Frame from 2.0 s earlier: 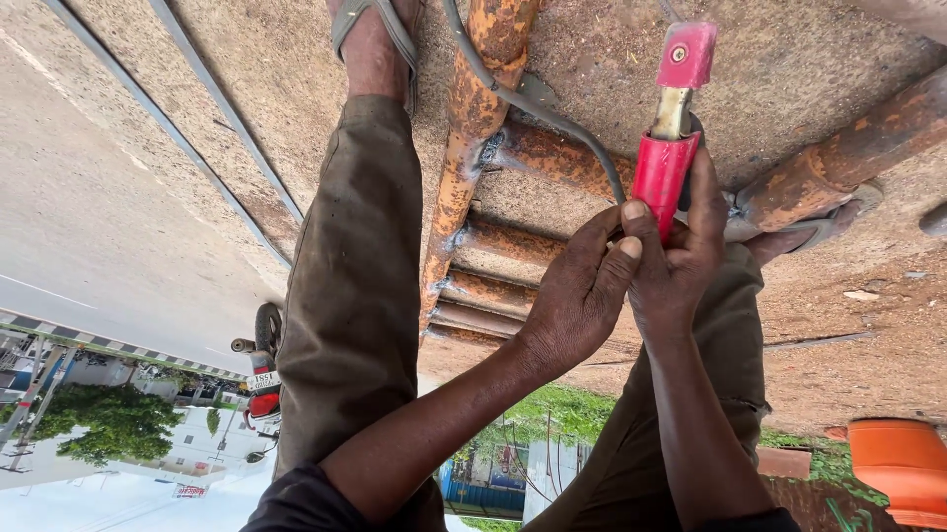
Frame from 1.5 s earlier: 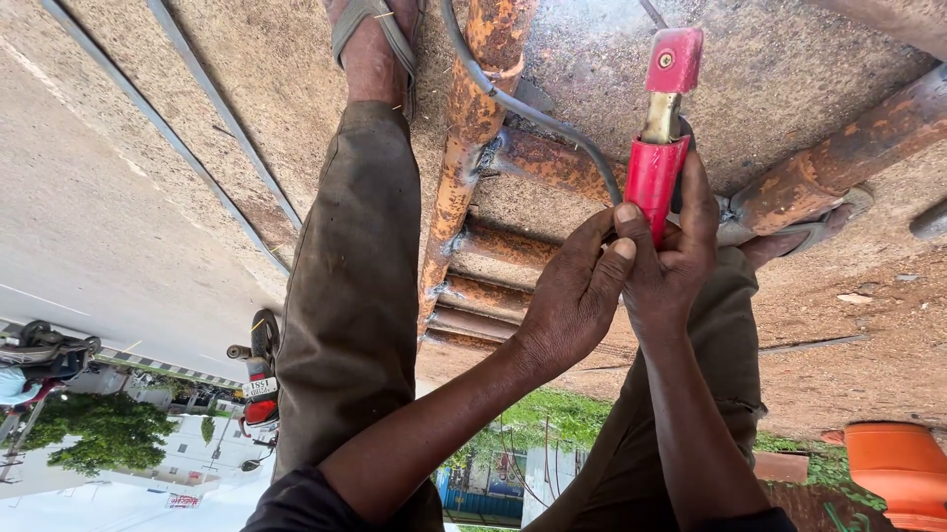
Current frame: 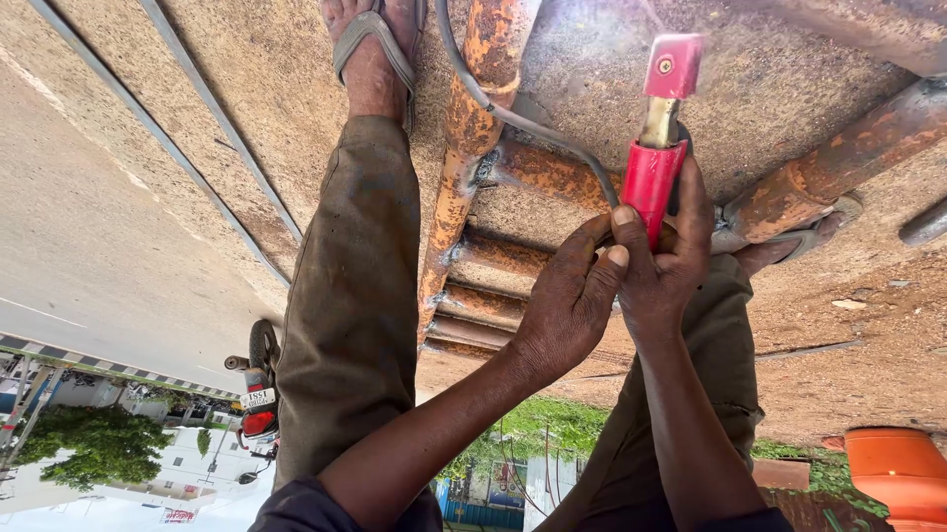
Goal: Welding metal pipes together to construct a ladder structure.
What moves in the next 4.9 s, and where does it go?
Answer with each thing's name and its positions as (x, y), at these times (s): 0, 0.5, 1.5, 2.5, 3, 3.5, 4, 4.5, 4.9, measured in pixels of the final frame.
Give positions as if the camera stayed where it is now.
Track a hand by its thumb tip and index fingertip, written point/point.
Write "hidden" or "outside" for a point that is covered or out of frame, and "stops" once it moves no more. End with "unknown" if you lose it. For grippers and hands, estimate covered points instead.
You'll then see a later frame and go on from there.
red welding electrode holder: (654, 157) (654, 155) (650, 149) (647, 133) (649, 132) (650, 136) (783, 316) outside outside
grey welding cable: (511, 118) (511, 118) (511, 118) (511, 118) (511, 118) (511, 118) (430, 240) outside outside
left hand: (626, 247)/(623, 211) (621, 248)/(614, 211) (620, 244)/(618, 209) (613, 244)/(606, 205) (614, 245)/(606, 205) (566, 216)/(541, 199) (455, 118)/(488, 108) outside outside
right hand: (625, 209)/(682, 163) (627, 212)/(690, 160) (621, 201)/(684, 150) (620, 191)/(685, 137) (620, 192)/(686, 138) (621, 190)/(684, 134) outside/(590, 279) outside outside

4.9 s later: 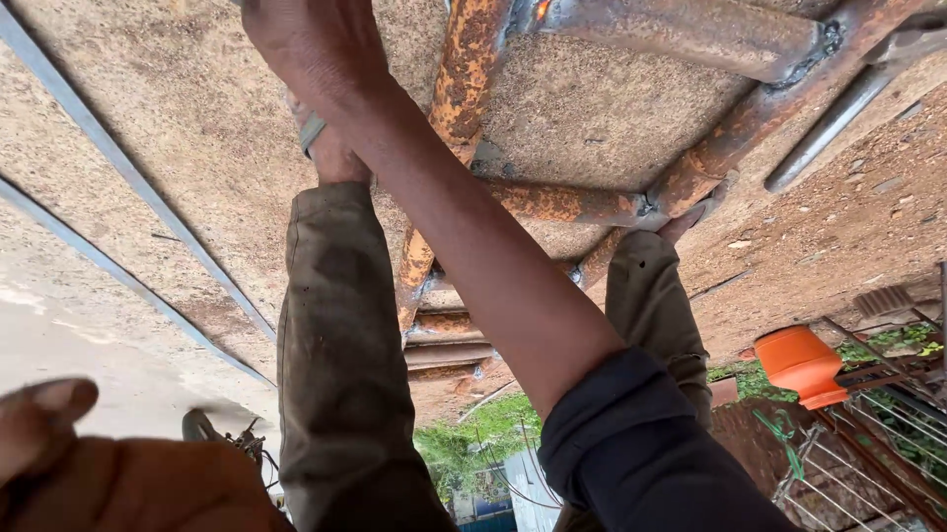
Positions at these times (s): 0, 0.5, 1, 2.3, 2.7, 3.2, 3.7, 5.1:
short flat metal strip: hidden hidden hidden (857, 59) outside (882, 155) (851, 162) (851, 162)
right hand: (269, 18)/(278, 22) (668, 162)/(688, 127) (936, 43)/outside outside (921, 102)/outside (808, 271)/(867, 260) (649, 273)/(662, 231) unknown

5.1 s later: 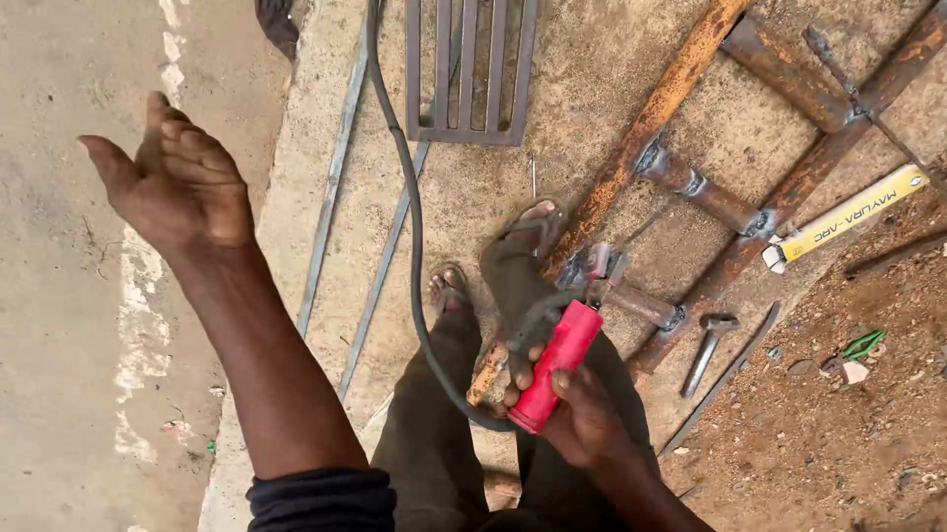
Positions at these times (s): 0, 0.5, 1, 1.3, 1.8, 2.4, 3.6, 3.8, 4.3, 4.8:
red welding electrode holder: (570, 337) outside outside outside (871, 162) (706, 206) (769, 119) (760, 103) (780, 117) (766, 118)
grey welding cable: (414, 214) outside outside outside (926, 17) (762, 86) outside stops
small slatted metal stool: (471, 66) (471, 66) (471, 66) (482, 77) outside outside hidden hidden hidden hidden
left hand: (99, 146)/(176, 106) outside outside outside outside outside outside outside (849, 70)/(851, 54) (828, 82)/(828, 68)
right hand: (562, 371)/(535, 350) outside outside outside (920, 148)/(881, 139) (737, 202)/(717, 204) (833, 110)/(825, 103) (835, 100)/(827, 96) (841, 91)/(831, 92) (834, 96)/(823, 96)

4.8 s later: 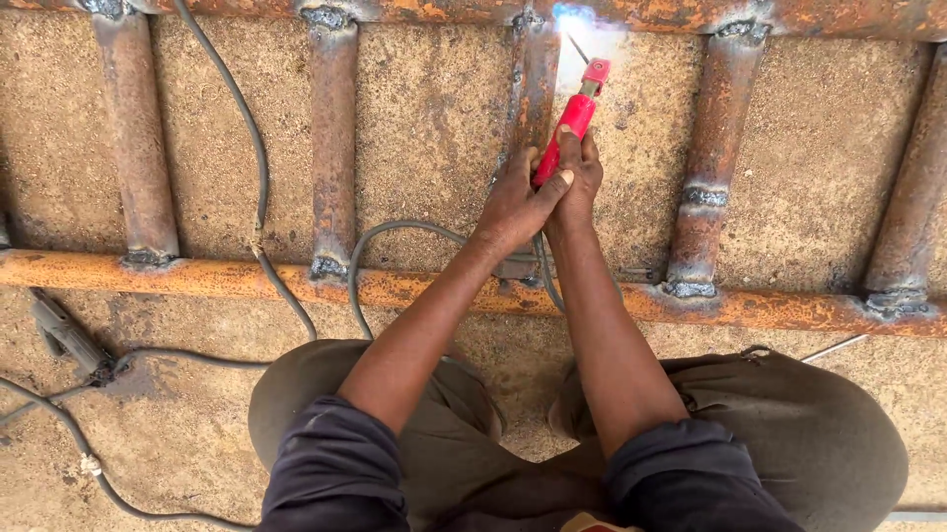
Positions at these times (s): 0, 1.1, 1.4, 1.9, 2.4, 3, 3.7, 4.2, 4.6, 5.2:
red welding electrode holder: (576, 115) (567, 108) (570, 110) (570, 110) (569, 105) (568, 107) (567, 102) (567, 99) (567, 101) (554, 149)
right hand: (570, 126)/(566, 129) (561, 120)/(557, 117) (565, 123)/(561, 121) (565, 122)/(560, 120) (561, 121)/(560, 113) (563, 120)/(561, 111) (562, 117)/(559, 109) (562, 116)/(572, 104) (559, 119)/(570, 107) (561, 128)/(571, 120)

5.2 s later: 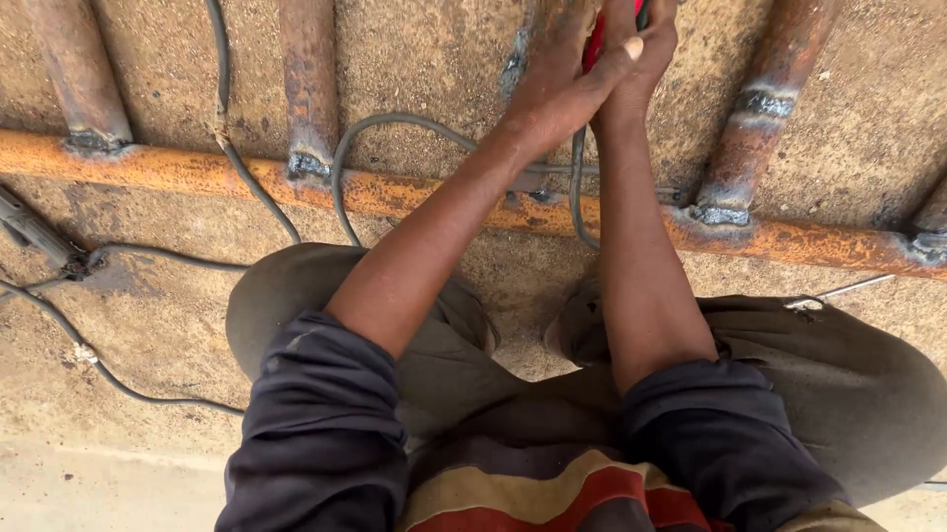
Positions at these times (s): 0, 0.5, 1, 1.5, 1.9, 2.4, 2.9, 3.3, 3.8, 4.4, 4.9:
red welding electrode holder: (604, 27) outside outside outside (746, 8) outside outside outside outside outside outside
grey welding cable: (411, 120) (411, 120) (411, 120) (450, 135) (451, 137) (439, 132) stops
left hand: (630, 55)/(589, 0) (649, 52)/(617, 26) (652, 48)/(618, 49) (662, 37)/outside (629, 15)/outside (626, 2)/outside (633, 42)/(595, 14) (643, 75)/(632, 56) (620, 42)/(603, 30) (613, 38)/(596, 33) (609, 37)/(591, 25)

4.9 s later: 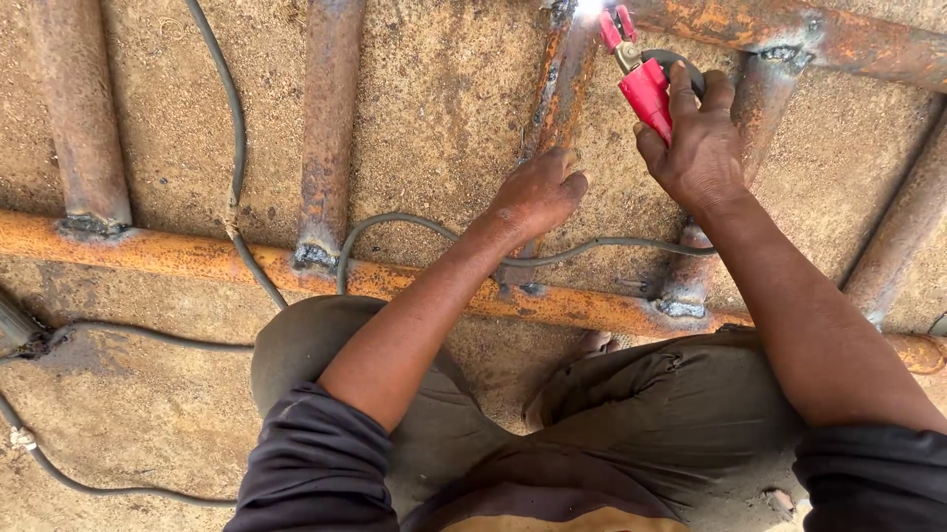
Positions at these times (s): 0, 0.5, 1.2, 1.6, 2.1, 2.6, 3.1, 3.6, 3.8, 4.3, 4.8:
red welding electrode holder: (645, 89) (679, 156) (663, 87) (676, 111) (663, 86) (651, 108) (668, 141) (632, 130) (627, 99) (626, 98) (621, 104)
left hand: (586, 176)/(568, 159) (590, 180)/(573, 163) (590, 177)/(572, 162) (591, 178)/(572, 167) (589, 180)/(575, 176) (588, 185)/(578, 178) (599, 184)/(581, 169) (598, 165)/(572, 145) (593, 167)/(569, 143) (592, 174)/(570, 149) (606, 162)/(574, 144)
right hand: (641, 129)/(686, 65) (664, 116)/(669, 108) (658, 114)/(700, 64) (664, 110)/(692, 71) (657, 121)/(679, 70) (644, 144)/(679, 89) (673, 106)/(696, 94) (622, 108)/(637, 90) (618, 108)/(654, 87) (614, 114)/(650, 93) (607, 115)/(621, 99)

